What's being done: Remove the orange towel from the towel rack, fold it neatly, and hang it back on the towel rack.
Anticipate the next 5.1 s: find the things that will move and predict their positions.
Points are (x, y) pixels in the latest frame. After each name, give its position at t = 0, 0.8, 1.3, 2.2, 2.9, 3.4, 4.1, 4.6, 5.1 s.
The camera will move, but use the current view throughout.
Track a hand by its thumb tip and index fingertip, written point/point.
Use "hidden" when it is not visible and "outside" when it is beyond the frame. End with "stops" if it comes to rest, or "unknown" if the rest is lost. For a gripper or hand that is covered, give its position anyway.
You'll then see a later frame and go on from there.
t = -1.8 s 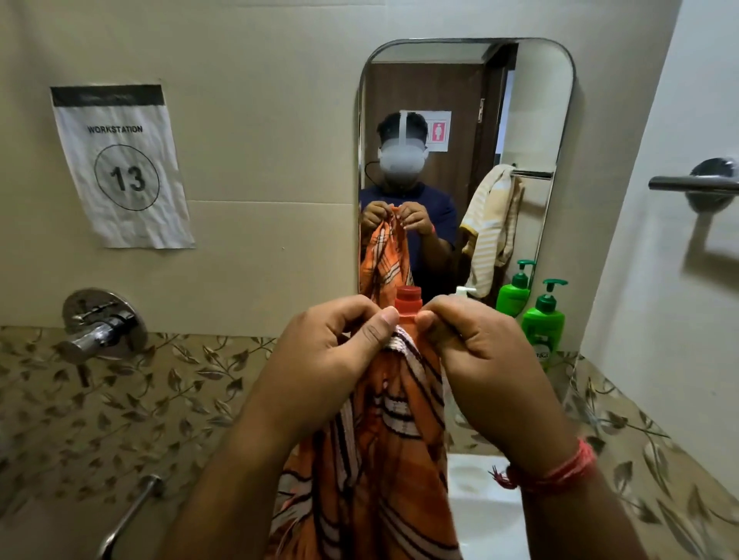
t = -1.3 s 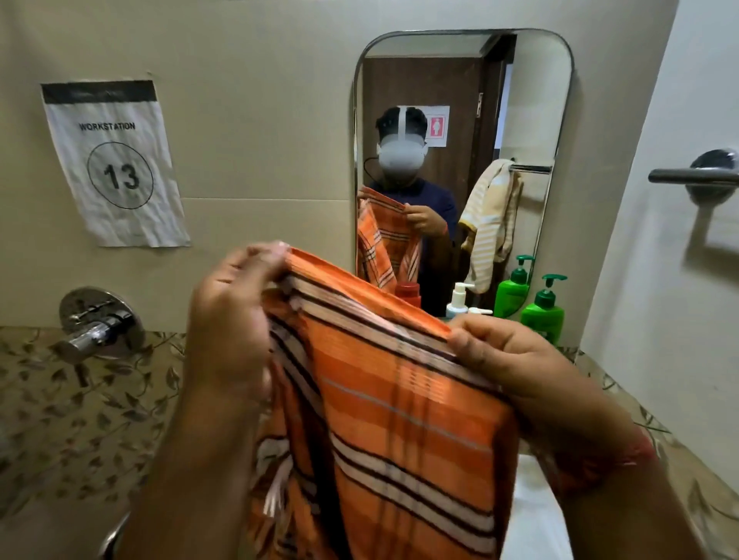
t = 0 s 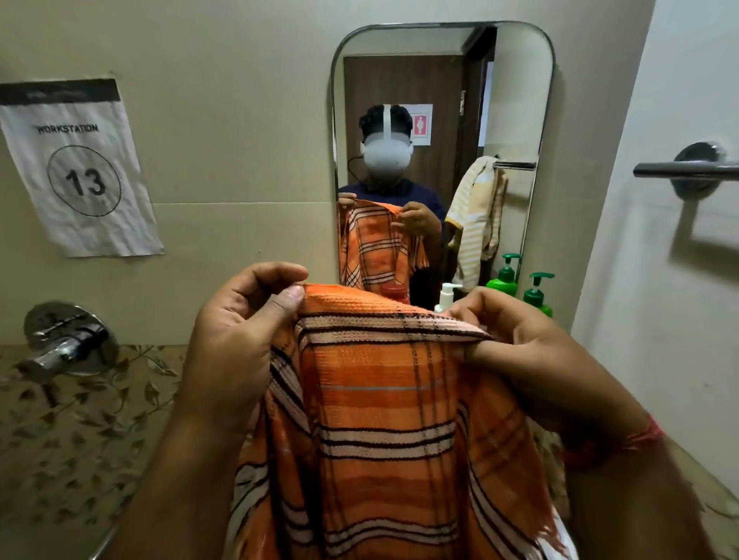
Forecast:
orange plaid towel: (387, 427) (350, 420) (397, 429) (402, 519) (360, 483) (371, 467) (357, 470) (357, 470) (358, 477)
left hand: (294, 287)/(306, 274) (214, 274)/(201, 263) (221, 272)/(210, 261) (344, 270)/(368, 272) (368, 341)/(373, 296) (336, 319)/(341, 325) (349, 325)/(366, 327) (357, 349)/(372, 340) (354, 348)/(369, 345)
right hand: (451, 354)/(463, 341) (467, 354)/(471, 371) (541, 309)/(527, 302) (404, 342)/(392, 352) (355, 332)/(355, 352) (372, 327)/(378, 344) (364, 336)/(356, 342) (351, 336)/(363, 334) (351, 347)/(353, 311)

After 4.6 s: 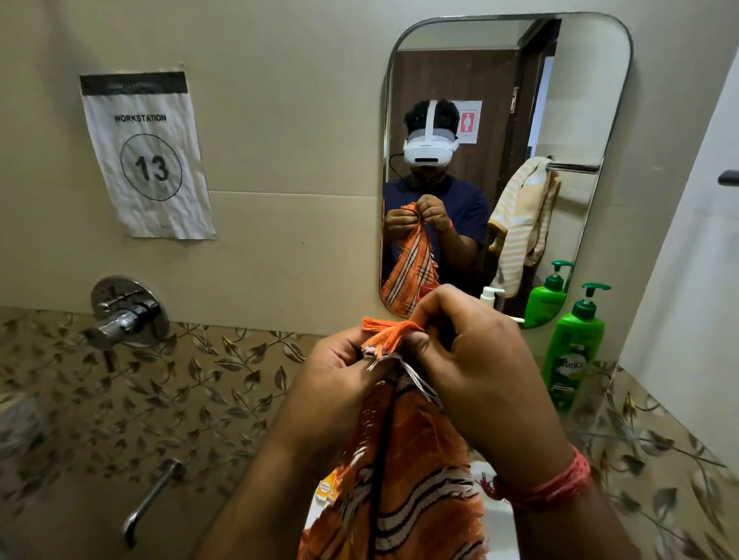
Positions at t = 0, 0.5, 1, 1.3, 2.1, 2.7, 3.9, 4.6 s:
orange plaid towel: (398, 468) (398, 474) (370, 472) (357, 473) (362, 461) (375, 440) (365, 436) (351, 435)
left hand: (404, 347)/(420, 340) (401, 346)/(415, 344) (364, 322)/(382, 343) (354, 306)/(364, 339) (347, 303)/(361, 328) (354, 301)/(367, 326) (352, 304)/(364, 337) (343, 295)/(353, 320)
right hand: (399, 333)/(411, 333) (397, 345)/(403, 309) (375, 375)/(391, 357) (365, 396)/(369, 376) (377, 366)/(359, 374) (397, 344)/(378, 356) (372, 381)/(366, 399) (382, 370)/(380, 398)

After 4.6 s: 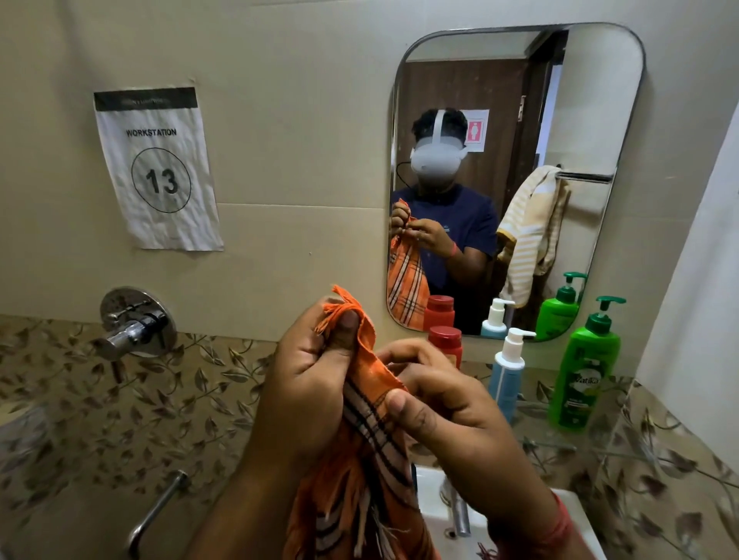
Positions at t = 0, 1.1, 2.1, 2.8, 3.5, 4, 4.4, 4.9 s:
orange plaid towel: (358, 462) (379, 457) (361, 466) (318, 472) (303, 523) outside outside outside
left hand: (350, 313)/(360, 338) (345, 311)/(367, 331) (333, 311)/(354, 327) (202, 263)/(231, 278) (168, 299)/(206, 316) (169, 315)/(212, 332) (213, 334)/(219, 323) (254, 409)/(263, 408)
right hand: (390, 392)/(388, 421) (381, 397)/(398, 423) (376, 426)/(389, 444) (350, 452)/(326, 466) (379, 520)/(377, 540) (419, 531)/(410, 547) (467, 501)/(460, 514) (492, 465)/(481, 489)

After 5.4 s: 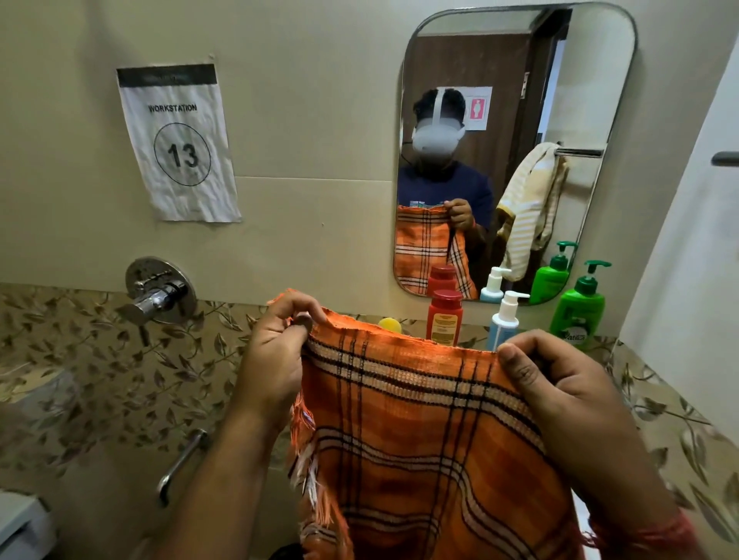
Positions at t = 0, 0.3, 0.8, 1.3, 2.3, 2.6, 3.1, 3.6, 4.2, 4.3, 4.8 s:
orange plaid towel: (421, 445) (434, 464) (449, 451) (412, 408) (379, 380) (375, 390) (374, 399) (387, 407) (429, 431) (429, 431) (436, 432)
left hand: (307, 320)/(325, 320) (442, 365)/(452, 331) (444, 335)/(442, 353) (297, 249)/(302, 264) (285, 227)/(296, 241) (285, 228)/(293, 247) (290, 236)/(298, 251) (300, 240)/(300, 256) (452, 355)/(451, 316) (454, 351)/(447, 323) (446, 346)/(447, 357)
right hand: (507, 349)/(494, 371) (449, 339)/(443, 355) (448, 343)/(448, 360) (476, 370)/(460, 387) (470, 354)/(443, 347) (456, 369)/(438, 371) (456, 407)/(457, 407) (476, 381)/(464, 386) (446, 330)/(430, 339) (448, 330)/(433, 340) (451, 340)/(448, 356)

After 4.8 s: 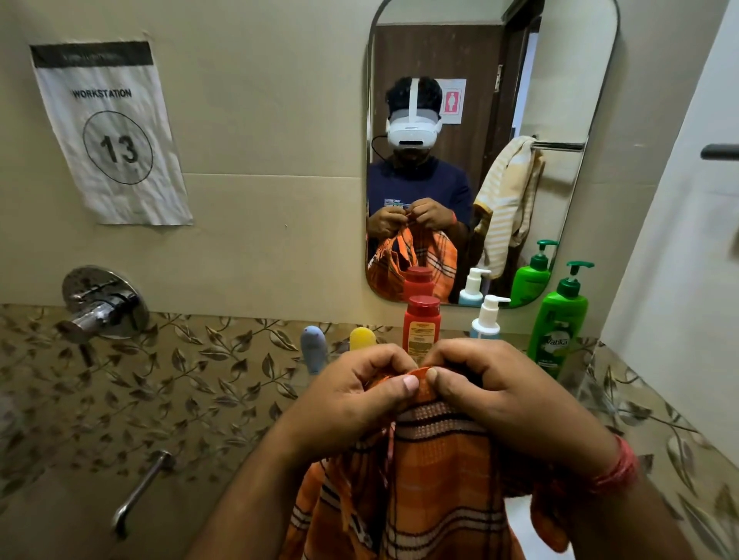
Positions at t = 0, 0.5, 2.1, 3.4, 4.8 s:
orange plaid towel: (410, 485) (394, 454) (380, 496) (393, 513) (343, 447)
left hand: (420, 376)/(423, 387) (353, 327)/(356, 342) (328, 275)/(393, 271) (376, 361)/(402, 369) (198, 282)/(212, 286)
right hand: (426, 369)/(423, 387) (471, 407)/(457, 419) (354, 375)/(362, 379) (381, 374)/(415, 353) (477, 492)/(478, 473)

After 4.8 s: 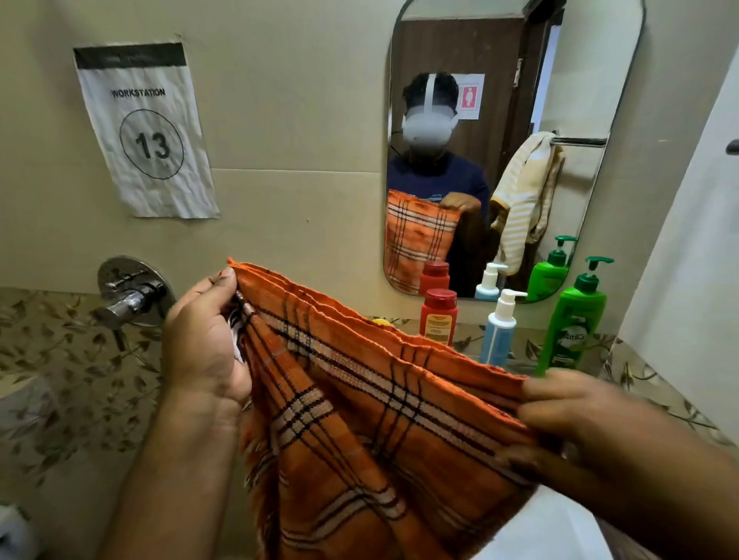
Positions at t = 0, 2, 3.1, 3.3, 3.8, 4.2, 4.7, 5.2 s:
orange plaid towel: (369, 421) (468, 527) (410, 500) (405, 461) (454, 417) (461, 401) (467, 382) (482, 393)
left hand: (233, 269)/(247, 272) (237, 376)/(265, 369) (411, 356)/(443, 348) (362, 328)/(390, 325) (353, 256)/(379, 246) (382, 249)/(403, 234) (401, 187)/(404, 158) (453, 348)/(448, 329)
right hand: (496, 462)/(496, 449) (681, 395)/(675, 416) (406, 363)/(427, 307) (438, 419)/(433, 372) (571, 280)/(570, 295) (569, 274)/(585, 247) (539, 289)/(533, 269) (571, 288)/(530, 262)

